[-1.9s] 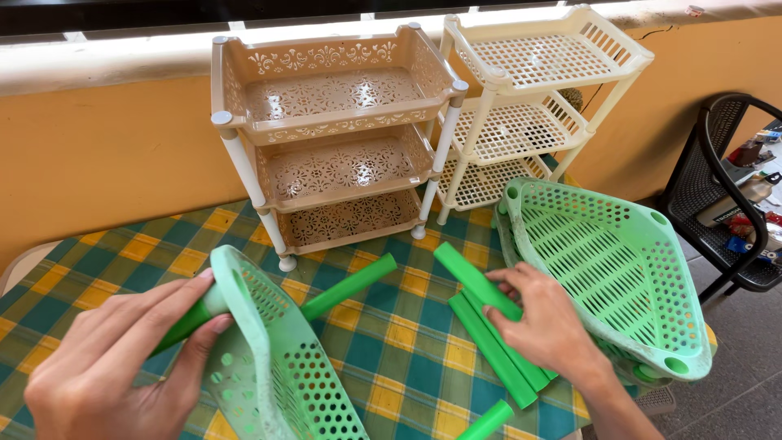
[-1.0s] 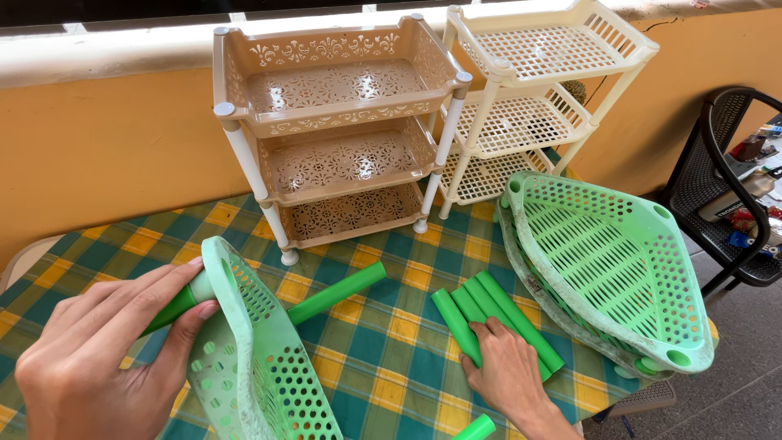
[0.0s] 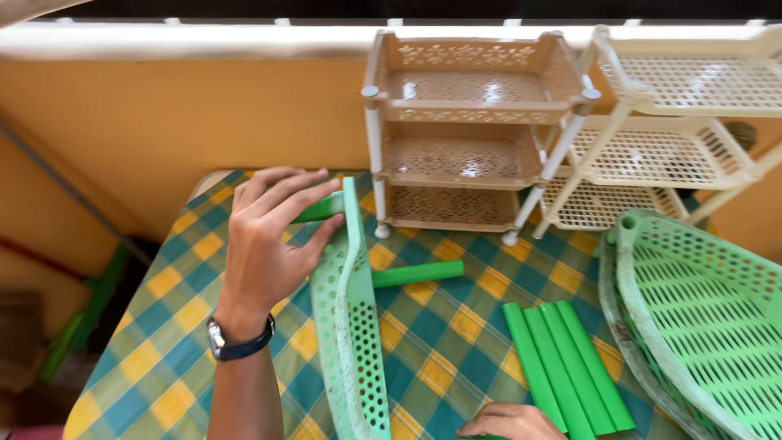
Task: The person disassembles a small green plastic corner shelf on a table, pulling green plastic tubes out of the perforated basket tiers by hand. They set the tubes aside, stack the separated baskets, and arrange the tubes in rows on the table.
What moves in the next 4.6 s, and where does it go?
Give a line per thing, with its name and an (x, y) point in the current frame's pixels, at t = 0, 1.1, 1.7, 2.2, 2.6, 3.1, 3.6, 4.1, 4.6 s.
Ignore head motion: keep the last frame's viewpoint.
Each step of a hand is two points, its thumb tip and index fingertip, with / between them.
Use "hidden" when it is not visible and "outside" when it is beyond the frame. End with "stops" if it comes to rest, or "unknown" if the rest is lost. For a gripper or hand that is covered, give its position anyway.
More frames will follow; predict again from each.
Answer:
green perforated corner basket: (351, 318) (340, 321) (359, 340) (373, 362) (380, 349) (377, 321) (363, 310) (342, 305) (337, 304)
long green plastic tube: (483, 438) outside outside outside (525, 400) (499, 294) (474, 271) (470, 269) (468, 273)
long green plastic tube: (418, 274) (413, 277) (425, 331) (462, 398) (461, 396) (460, 392) (442, 370) (421, 366) (417, 364)
short green plastic leg tube: (312, 210) (275, 207) (310, 185) (327, 221) (332, 234) (328, 240) (310, 236) stops
left hand: (338, 220)/(334, 182) outside outside outside outside/(338, 425) (378, 367)/(372, 322) (359, 316)/(354, 281) (340, 313)/(334, 278) (336, 314)/(330, 280)
right hand: outside/(463, 430) outside/(469, 425) outside/(507, 426) outside/(556, 403) (558, 424)/(543, 359) (529, 324)/(509, 269) (505, 293)/(480, 236) (393, 317)/(380, 260) (381, 325)/(372, 264)

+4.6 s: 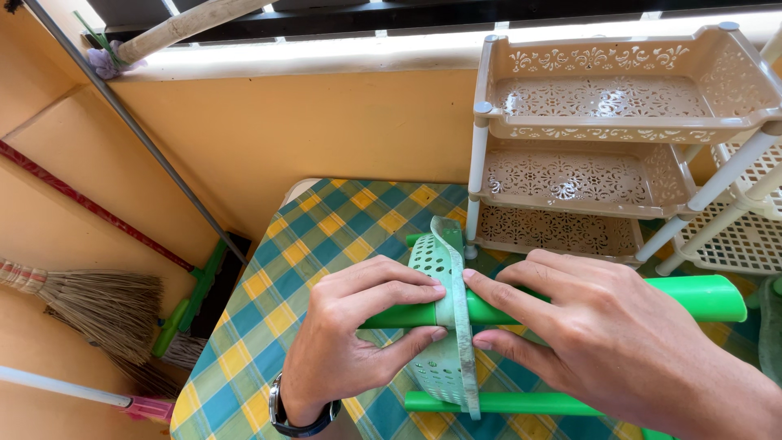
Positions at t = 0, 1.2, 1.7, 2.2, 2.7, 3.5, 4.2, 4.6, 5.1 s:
green perforated corner basket: (442, 320) (451, 326) (459, 328) (457, 327) (478, 333) (485, 348) (480, 365) (490, 366) (487, 344)
long green plastic tube: (605, 302) (583, 318) (592, 331) (620, 323) (725, 313) (663, 350) (672, 358) stops
long green plastic tube: (538, 403) (558, 415) (561, 415) (564, 412) (592, 425) outside outside (564, 417) (570, 420)
short green plastic leg tube: (414, 240) (423, 245) (432, 245) (431, 246) hidden hidden (443, 281) (439, 271) (435, 263)
left hand: (441, 332)/(438, 295) (441, 345)/(444, 306) (448, 353)/(451, 313) (430, 347)/(434, 311) (444, 345)/(452, 311) (457, 363)/(466, 327) (469, 363)/(473, 329) (483, 343)/(483, 319) (504, 359)/(502, 332)
right hand: (490, 349)/(481, 280) (617, 350)/(567, 286) (632, 362)/(581, 299) (663, 361)/(621, 299) (760, 343)/(727, 285) (691, 371)/(669, 337) outside/(614, 412) outside/(582, 424) (538, 436)/(523, 400)

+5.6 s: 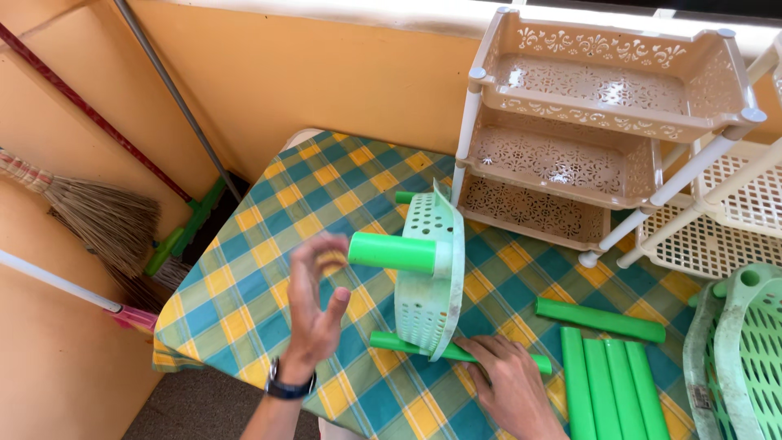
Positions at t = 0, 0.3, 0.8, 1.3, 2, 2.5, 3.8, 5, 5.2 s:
green perforated corner basket: (431, 271) (427, 272) (422, 278) (418, 278) (419, 239) (425, 257) (418, 265) (408, 262) (407, 263)
long green plastic tube: (499, 358) (499, 357) (498, 361) (516, 385) (558, 357) (577, 355) (525, 220) (515, 221) (516, 223)
short green plastic leg tube: (404, 197) (404, 196) (398, 202) (393, 232) (380, 304) hidden (394, 363) (379, 349) (378, 350)
left hand: (350, 289)/(335, 233) (390, 365)/(389, 339) (389, 366)/(393, 348) (379, 398)/(385, 379) (381, 385)/(391, 364) (385, 378)/(387, 348) (409, 246)/(399, 221) (403, 240)/(391, 216) (402, 240)/(390, 217)
right hand: (470, 368)/(459, 337) (468, 368)/(458, 337) (472, 375)/(458, 344) (482, 400)/(472, 365) (509, 377)/(497, 333) (523, 375)/(509, 332) (472, 247)/(466, 207) (439, 244)/(436, 202) (438, 244)/(435, 201)

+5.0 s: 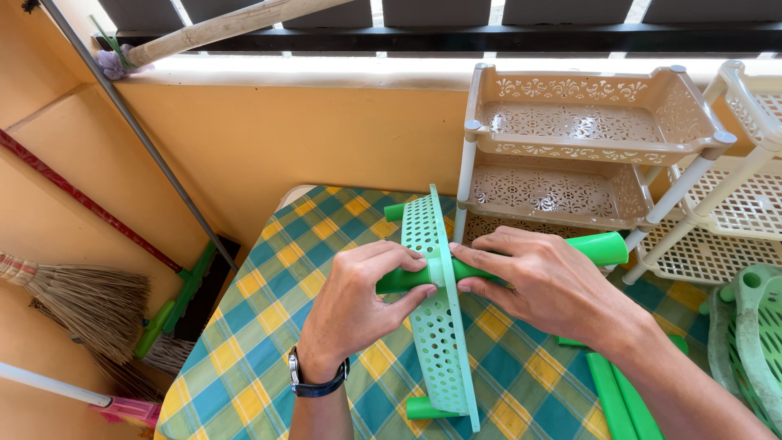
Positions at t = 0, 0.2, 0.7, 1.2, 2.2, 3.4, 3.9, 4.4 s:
green perforated corner basket: (439, 312) (439, 313) (436, 314) (439, 316) (452, 311) (456, 307) (455, 306) hidden
long green plastic tube: (538, 259) (539, 261) (539, 260) (543, 259) (573, 273) (610, 315) stops
short green plastic leg tube: (425, 408) (424, 410) (421, 410) (425, 413) (450, 415) (451, 412) (451, 409) hidden
right hand: (467, 290)/(456, 249) (466, 291)/(455, 248) (463, 289)/(452, 248) (477, 296)/(464, 237) (606, 293)/(588, 254) (631, 332)/(611, 303) stops

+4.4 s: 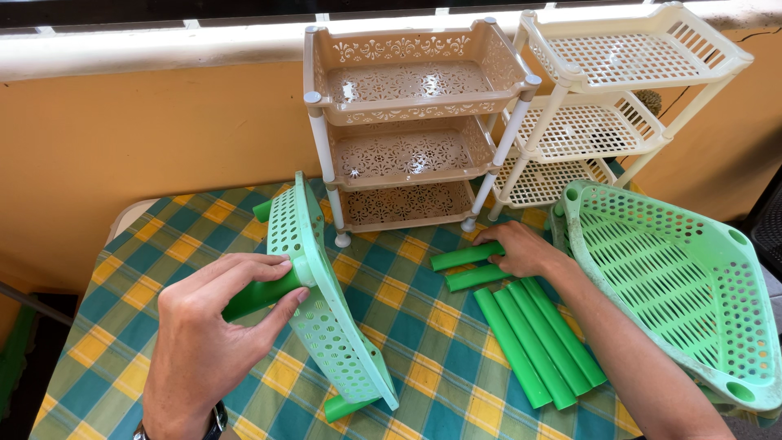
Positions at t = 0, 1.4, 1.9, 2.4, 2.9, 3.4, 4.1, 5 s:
green perforated corner basket: hidden (330, 303) (338, 301) (331, 308) (307, 332) (314, 354) (368, 320) (371, 335)
long green plastic tube: (478, 253) (497, 271) stops
short green plastic leg tube: hidden (350, 413) (363, 413) (369, 415) (368, 411) (408, 363) (473, 229) (419, 294)
right hand: (496, 261)/(478, 244) (449, 375)/(435, 334) (404, 390)/(392, 362) (399, 398)/(386, 376) (394, 384)/(384, 360) (418, 333)/(405, 309) (469, 242)/(459, 187) (417, 305)/(350, 294)

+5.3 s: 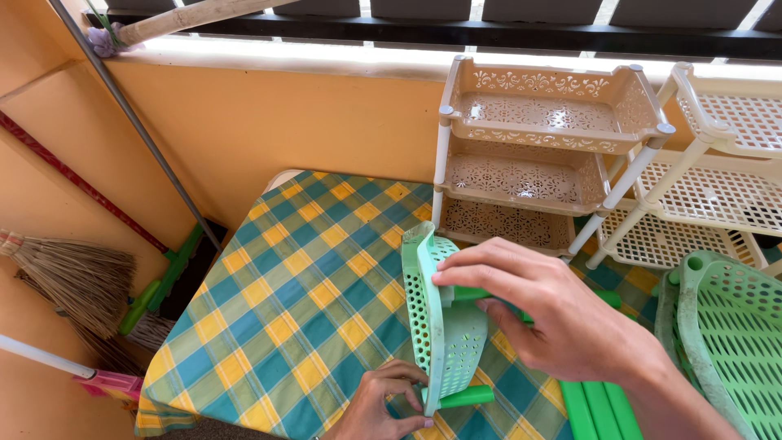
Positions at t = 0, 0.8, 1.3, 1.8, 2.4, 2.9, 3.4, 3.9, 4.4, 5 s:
green perforated corner basket: (441, 318) (441, 334) (449, 329) (455, 328) (452, 327) (451, 327) (451, 328) (462, 321) (466, 318) (468, 314)
short green plastic leg tube: (491, 297) (491, 323) (507, 328) (517, 338) (512, 338) (511, 341) (516, 344) (526, 338) (529, 340) (538, 342)
left hand: (429, 428)/(416, 415) (443, 393)/(419, 287) (459, 395)/(447, 298) (470, 402)/(458, 307) (469, 401)/(457, 306) (464, 401)/(454, 308) (465, 404)/(457, 312) (463, 402)/(452, 314) (473, 397)/(458, 310) (473, 389)/(462, 306)
right hand: (488, 309)/(438, 280) (494, 346)/(438, 320) (500, 365)/(476, 305) (487, 372)/(472, 313) (487, 360)/(462, 318) (488, 359)/(456, 317) (500, 366)/(458, 321) (548, 372)/(525, 311) (564, 372)/(544, 315) (565, 369)/(546, 316)

